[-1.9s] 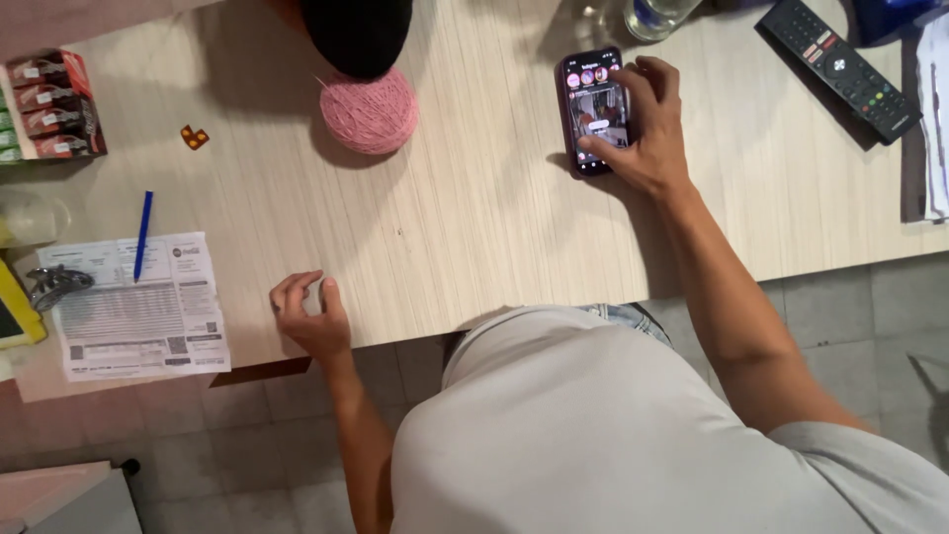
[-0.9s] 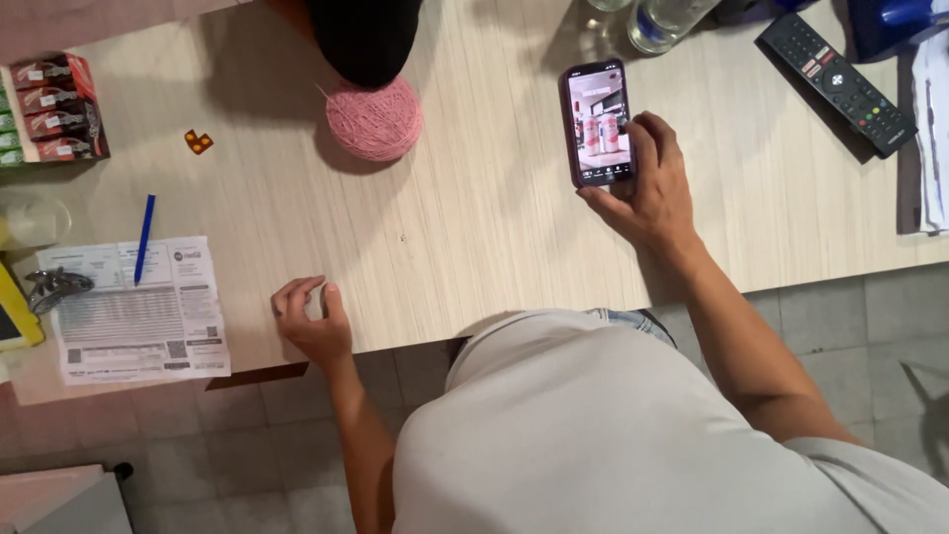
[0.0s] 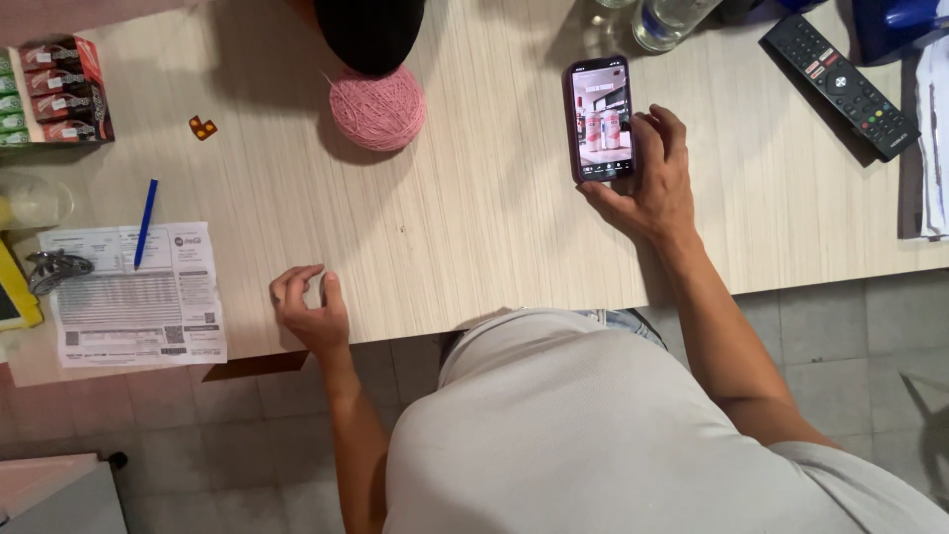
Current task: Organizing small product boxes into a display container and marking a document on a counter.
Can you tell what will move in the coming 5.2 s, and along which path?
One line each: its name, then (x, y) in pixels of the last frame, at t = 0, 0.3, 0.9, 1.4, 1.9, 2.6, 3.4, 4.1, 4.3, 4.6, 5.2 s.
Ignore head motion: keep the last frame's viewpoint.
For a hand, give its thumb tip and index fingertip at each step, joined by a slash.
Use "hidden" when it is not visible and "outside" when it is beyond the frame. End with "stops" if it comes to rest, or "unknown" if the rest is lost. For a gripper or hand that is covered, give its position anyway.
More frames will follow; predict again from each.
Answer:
right hand: (579, 183)/(629, 125) (576, 192)/(617, 130) (584, 180)/(624, 129) (584, 180)/(621, 129) (580, 189)/(610, 140) (589, 175)/(628, 140) (591, 175)/(630, 141) (586, 179)/(615, 120) (597, 185)/(628, 164) stops

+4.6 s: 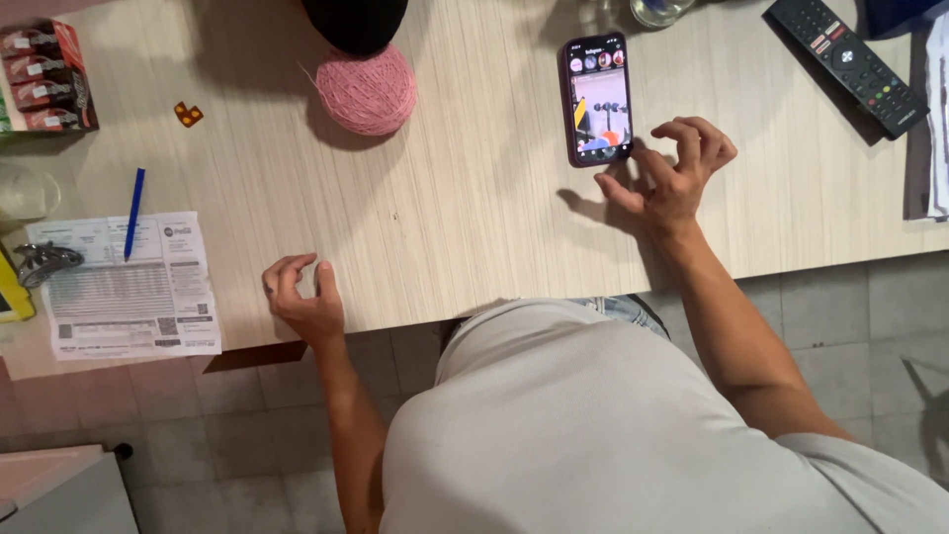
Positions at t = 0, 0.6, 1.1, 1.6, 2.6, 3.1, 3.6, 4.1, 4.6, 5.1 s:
right hand: (599, 173)/(637, 154) (593, 174)/(631, 149) (585, 113)/(605, 53) (584, 123)/(605, 60) (573, 188)/(623, 125) (559, 203)/(584, 156) (560, 149)/(614, 81) (563, 146)/(620, 63) (571, 162)/(626, 107) (570, 162)/(623, 102)

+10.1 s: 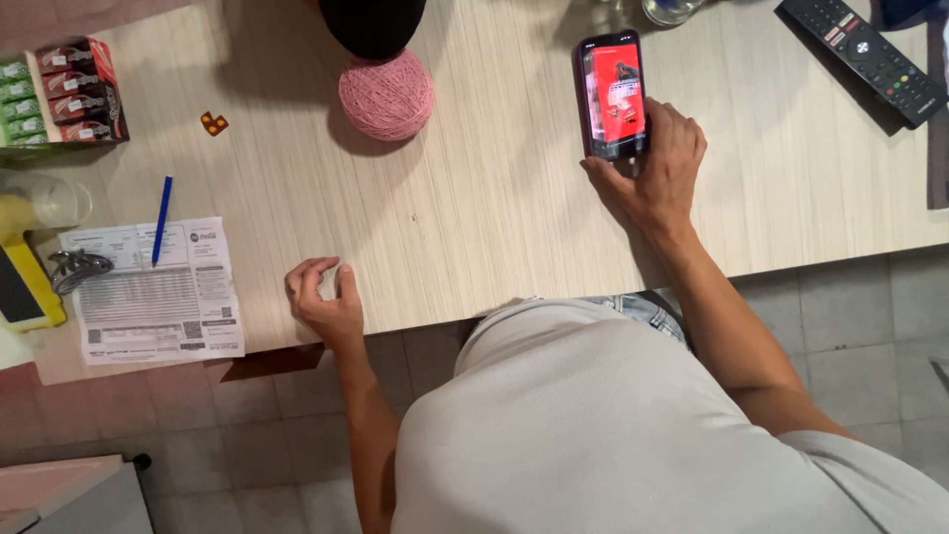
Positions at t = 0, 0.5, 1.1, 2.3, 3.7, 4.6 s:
smartphone in purple case: (612, 96) (612, 96) (612, 96) (205, 79) (188, 70) (179, 64)
left hand: (342, 267)/(338, 265) (343, 268)/(338, 265) (343, 267)/(340, 265) (157, 92)/(91, 26) (160, 47)/(95, 31) (126, 37)/(125, 51)
right hand: (586, 160)/(642, 106) (589, 159)/(615, 113) (584, 154)/(643, 90) (212, 123)/(209, 61) (250, 128)/(256, 93) (248, 129)/(255, 99)

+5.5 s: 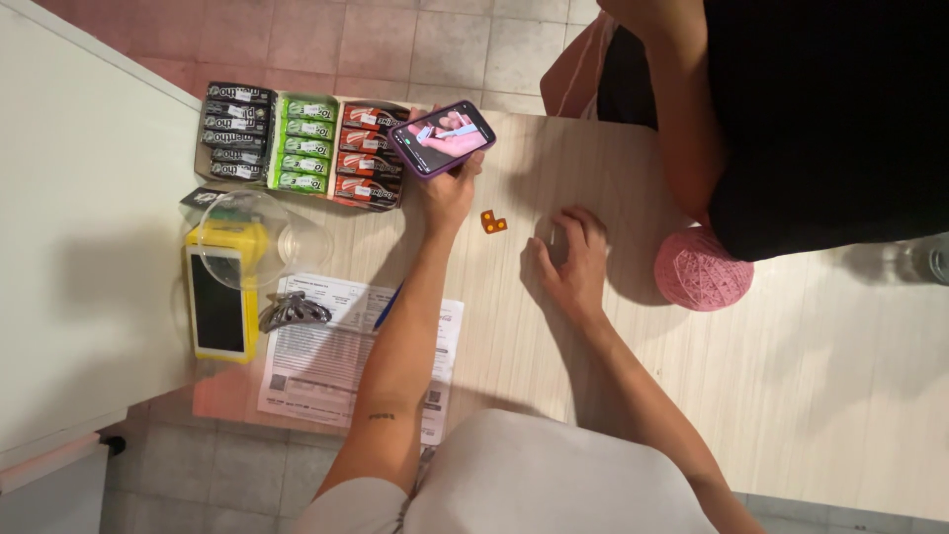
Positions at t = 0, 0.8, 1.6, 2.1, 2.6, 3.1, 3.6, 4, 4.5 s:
smartphone in purple case: (442, 139) (448, 138) (516, 241) (618, 324) (788, 369) (894, 344) (886, 328) stops
left hand: (481, 138)/(450, 133) (485, 141)/(440, 118) (533, 292)/(522, 238) (589, 361)/(602, 276) (751, 398)/(781, 327) (853, 402)/(864, 322) (865, 385)/(869, 352) (892, 388)/(889, 365) (884, 384)/(883, 362)
right hand: (535, 243)/(553, 220) (535, 242)/(558, 214) (595, 249)/(592, 221) (613, 402)/(645, 340) (777, 440)/(828, 388) (893, 420)/(947, 347) (882, 391)/(930, 341) (890, 400)/(925, 369) (884, 401)/(913, 367)

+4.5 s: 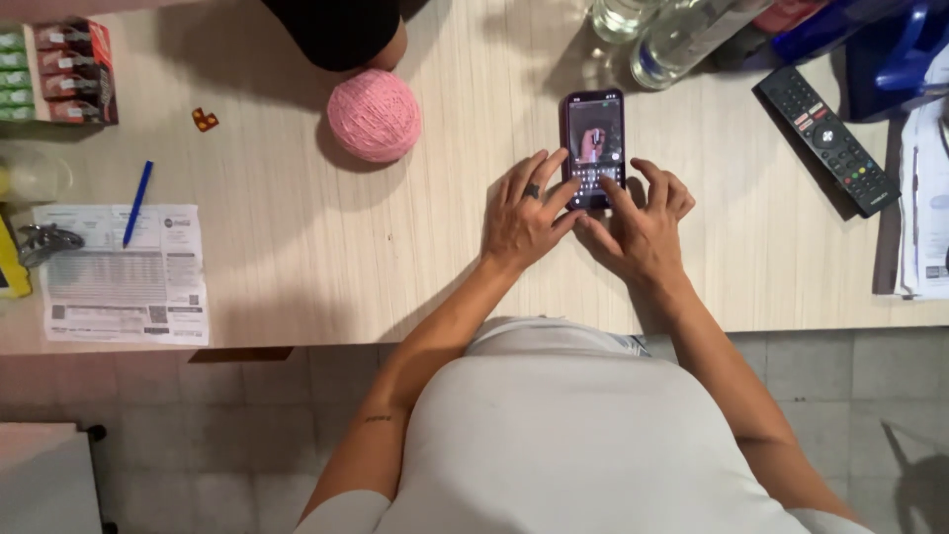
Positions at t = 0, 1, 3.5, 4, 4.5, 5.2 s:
left hand: (586, 205)/(577, 181) (573, 207)/(559, 171) (272, 266)/(251, 232) (272, 265)/(248, 231) (270, 278)/(211, 236) (4, 317)/outside

